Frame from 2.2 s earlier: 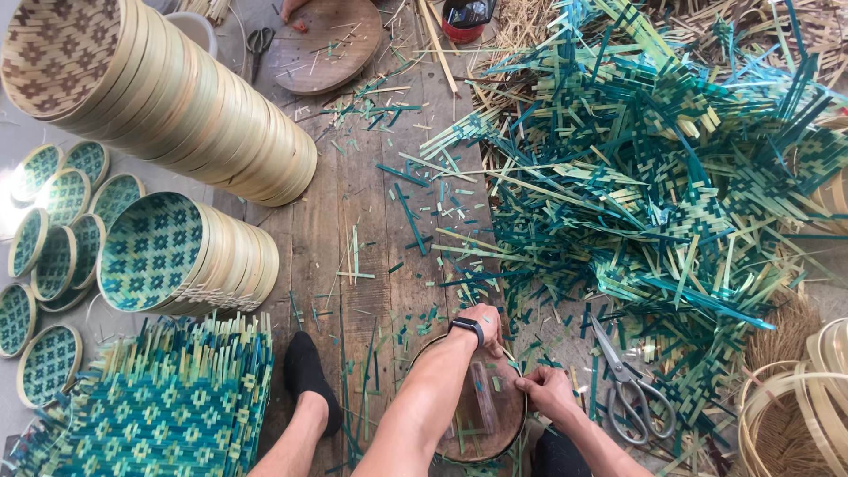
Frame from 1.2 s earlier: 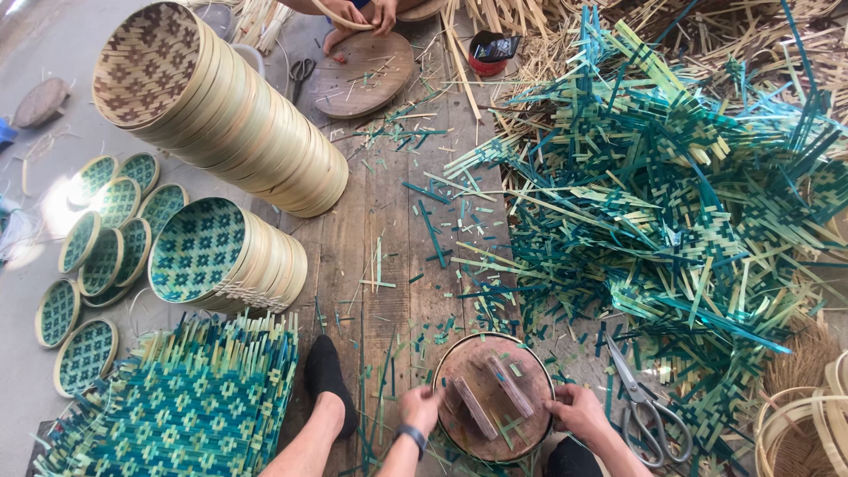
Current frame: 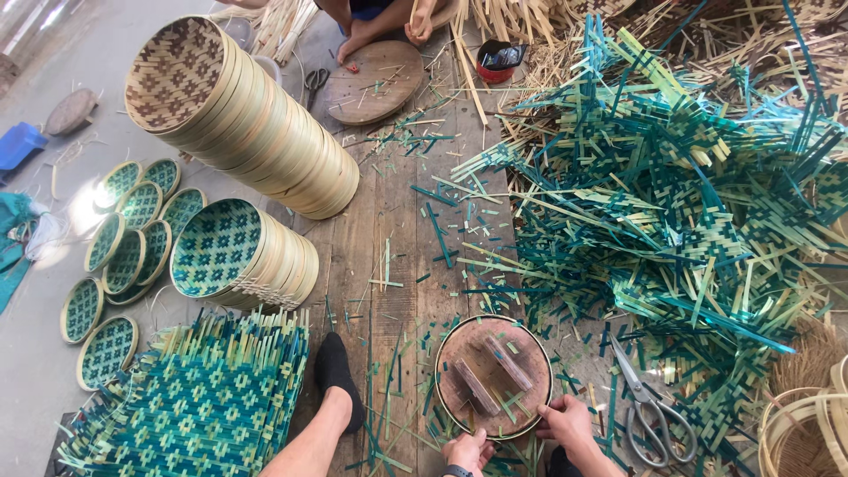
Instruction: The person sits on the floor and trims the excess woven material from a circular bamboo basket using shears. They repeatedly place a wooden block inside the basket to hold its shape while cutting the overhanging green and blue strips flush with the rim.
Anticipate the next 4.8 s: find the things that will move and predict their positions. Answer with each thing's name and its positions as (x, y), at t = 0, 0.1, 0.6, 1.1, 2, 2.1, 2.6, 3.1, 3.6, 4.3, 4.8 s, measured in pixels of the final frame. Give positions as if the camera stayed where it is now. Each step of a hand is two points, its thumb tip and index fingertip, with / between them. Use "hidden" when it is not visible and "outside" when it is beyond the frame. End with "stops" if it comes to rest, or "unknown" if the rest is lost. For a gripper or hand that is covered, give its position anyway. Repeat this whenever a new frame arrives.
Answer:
round wooden block: (493, 378) (491, 379) (497, 358) (510, 352) (572, 388) (571, 395) (497, 376) (496, 377) (496, 377) (496, 377) hidden
round green woven bamboo tray: (493, 378) (491, 378) (485, 346) (500, 335) (459, 391) (451, 315) (451, 167) stops
green and blue woven mat: (201, 401) (201, 401) (201, 401) (201, 401) (201, 401) (201, 401) (201, 401) (201, 401) (195, 423) (149, 367) (482, 368)
left hand: (484, 426)/(478, 426) (479, 423)/(476, 423) (473, 380)/(452, 362) (476, 358)/(470, 338) (432, 422)/(439, 438) (413, 356)/(428, 361) (449, 377)/(450, 376) (307, 421)/(258, 400) (276, 419)/(248, 414) (180, 412)/(181, 410) (481, 425)/(483, 398)
right hand: (539, 406)/(546, 409) (539, 398)/(557, 389) (491, 366)/(503, 356) (504, 362)/(508, 356) (596, 397)/(576, 391) (597, 404)/(574, 400) (551, 373)/(523, 371) (565, 398)/(562, 405) (578, 400)/(574, 403) (569, 393)/(565, 395) (559, 379)/(558, 377)

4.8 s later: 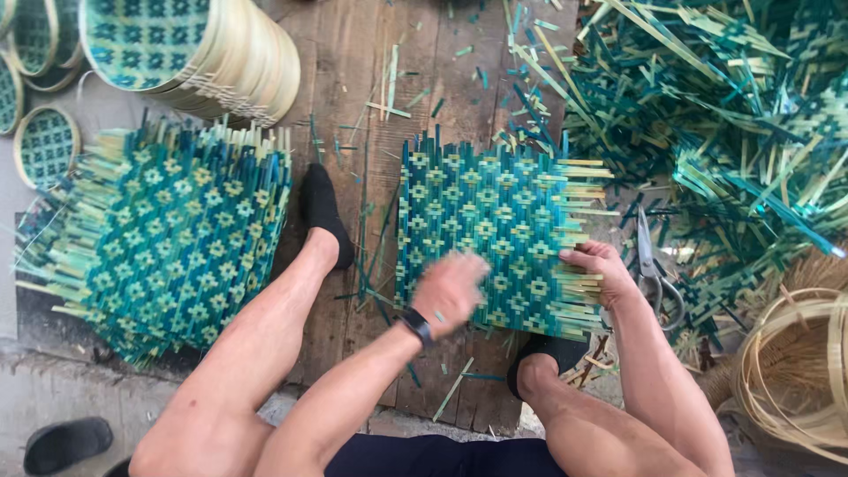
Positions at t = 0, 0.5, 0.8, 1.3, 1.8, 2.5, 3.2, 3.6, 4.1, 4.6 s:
thin bamboo hoop: hidden hidden hidden hidden hidden (709, 358) (581, 435) (594, 435) (537, 231) (515, 241)
left hand: (475, 293)/(483, 269) (411, 240)/(405, 241) (409, 241)/(401, 246) (400, 222)/(377, 209) (399, 218)/(387, 207) (609, 262)/(629, 262) (492, 248)/(505, 329) (493, 238)/(500, 312) (400, 191)/(435, 211) (412, 177)/(416, 207)
right hand: (564, 253)/(562, 251) (557, 255)/(551, 249) (564, 252)/(560, 247) (833, 404)/outside outside (683, 370)/(725, 326) (523, 361)/(518, 346) (530, 343)/(534, 324) (676, 194)/(629, 195) (649, 214)/(631, 189)

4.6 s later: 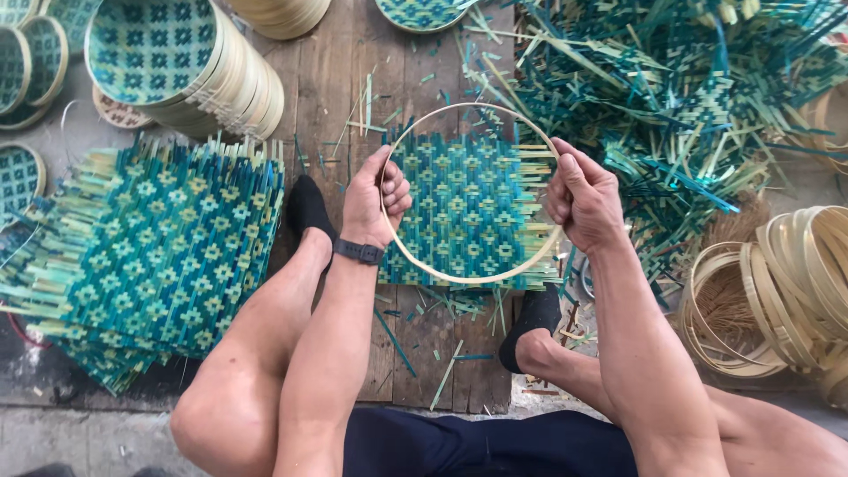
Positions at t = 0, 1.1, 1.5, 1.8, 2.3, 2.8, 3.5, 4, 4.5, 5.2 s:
green and blue woven mat: (464, 209) (464, 209) (464, 209) (464, 209) (464, 209) (464, 209) (452, 203) (449, 201) (444, 221) (443, 230)
thin bamboo hoop: (470, 193) (453, 210) (447, 218) (441, 218) (443, 220) (443, 222) (450, 219) (446, 222) (443, 227) (444, 232)
left hand: (381, 148)/(386, 173) (391, 204)/(388, 201) (391, 220)/(387, 215) (386, 218)/(381, 212) (388, 220)/(381, 215) (388, 222)/(384, 219) (440, 162)/(436, 163) (438, 165)/(436, 164) (438, 169)/(434, 175) (443, 169)/(438, 174)
right hand: (568, 158)/(553, 144) (511, 206)/(512, 185) (502, 215)/(506, 203) (497, 215)/(500, 205) (499, 215)/(505, 207) (500, 219)/(505, 213) (441, 267)/(425, 226) (431, 245)/(432, 212) (456, 170)/(455, 167) (471, 176)/(480, 187)

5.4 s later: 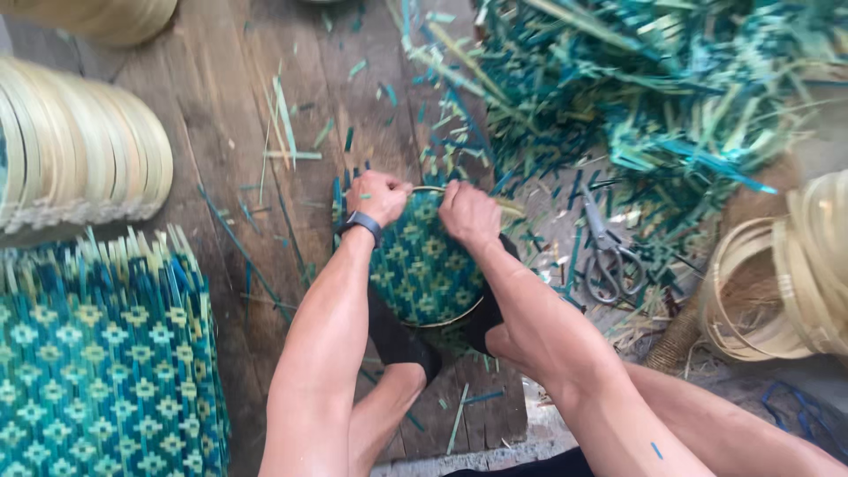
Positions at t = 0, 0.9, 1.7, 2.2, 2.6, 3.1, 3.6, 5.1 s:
round wooden block: hidden hidden hidden hidden hidden (434, 242) (437, 263) (437, 257)
green and blue woven mat: (424, 254) (421, 260) (429, 257) (425, 251) (428, 259) (450, 228) (448, 260) (447, 265)
thin bamboo hoop: (425, 256) (428, 257) (437, 250) (425, 250) (426, 258) (434, 260) (444, 262) (437, 258)
large metal shears: (604, 248) (604, 248) (604, 248) (604, 248) (604, 248) (604, 248) (604, 248) (588, 273)
left hand: (409, 186)/(401, 187) (362, 231)/(358, 238) (364, 246)/(370, 257) (343, 273)/(342, 270) (354, 252)/(346, 250) (326, 248)/(344, 259) (350, 268)/(346, 267) (468, 263)/(406, 227)
right hand: (453, 183)/(461, 197) (367, 211)/(398, 202) (360, 226)/(382, 208) (615, 264)/(633, 243) (503, 273)/(513, 249) (562, 203)/(526, 206) (423, 287)/(462, 215) (571, 294)/(580, 300)

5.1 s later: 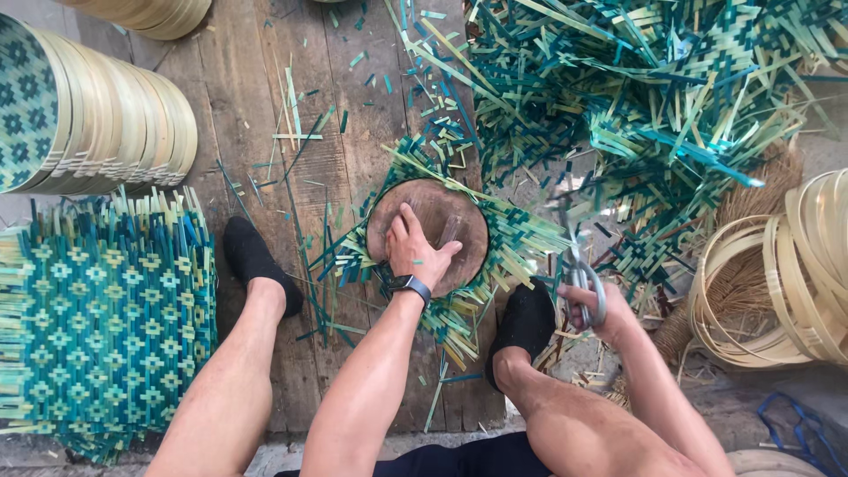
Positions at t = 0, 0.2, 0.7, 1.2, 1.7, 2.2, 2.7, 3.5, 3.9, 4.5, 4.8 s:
green and blue woven mat: (437, 245) (438, 246) (437, 247) (435, 255) (422, 256) (419, 261) (412, 262) (402, 260) (399, 256) (400, 250) (401, 238)
large metal shears: (578, 269) (567, 252) (540, 240) (512, 226) (526, 212) (524, 222) (521, 221) (486, 206) (489, 205) (486, 202) (497, 207)
left hand: (458, 246)/(401, 203) (458, 246)/(401, 205) (457, 255)/(409, 205) (445, 271)/(426, 204) (431, 277)/(438, 211) (431, 275)/(440, 211) (464, 272)/(416, 223) (463, 249)/(408, 215) (464, 264)/(417, 214) (455, 274)/(426, 218) (444, 278)/(441, 220)
right hand: (560, 290)/(569, 297) (542, 286)/(543, 278) (518, 254)/(541, 262) (517, 241)/(538, 227) (533, 220)/(555, 210) (526, 242)/(560, 217) (535, 232)/(559, 222) (505, 223)/(523, 202) (510, 218)/(528, 199) (511, 213)/(518, 192) (522, 222)/(534, 196)

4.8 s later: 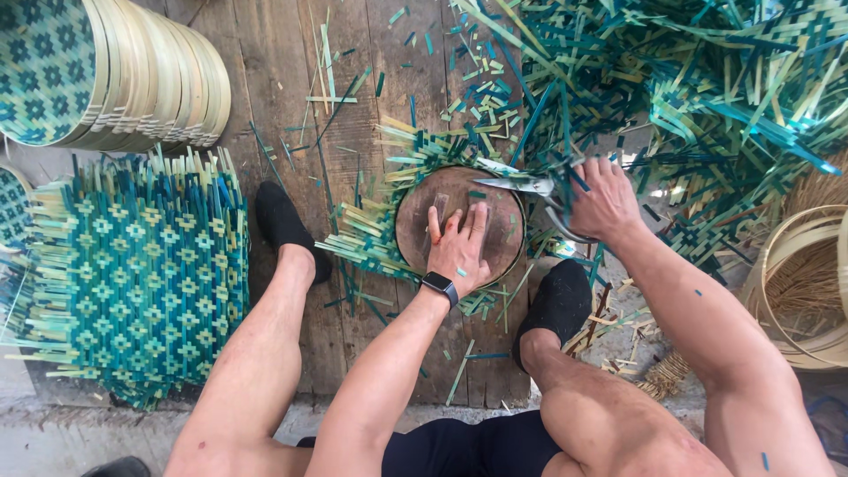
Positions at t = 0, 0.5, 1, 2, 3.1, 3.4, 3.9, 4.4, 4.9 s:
green and blue woven mat: (437, 219) (436, 216) (442, 209) (451, 215) (459, 231) (463, 230) (457, 233) stops
large metal shears: (541, 188) (535, 187) (519, 182) (523, 187) (544, 189) (531, 183) (542, 194) (535, 192) (531, 190)
left hand: (480, 261)/(480, 200) (476, 268)/(478, 203) (478, 254)/(429, 196) (442, 260)/(463, 200) (475, 253)/(467, 199) (466, 273)/(464, 212) (472, 251)/(469, 209) (468, 241)/(457, 214) (476, 256)/(466, 221)
right hand: (567, 205)/(581, 177) (557, 198)/(565, 193) (538, 193)/(549, 176) (545, 186)/(553, 164) (563, 207)/(581, 186) (549, 204)/(574, 170) (573, 207)/(584, 188) (557, 200)/(567, 174) (553, 204)/(558, 190)

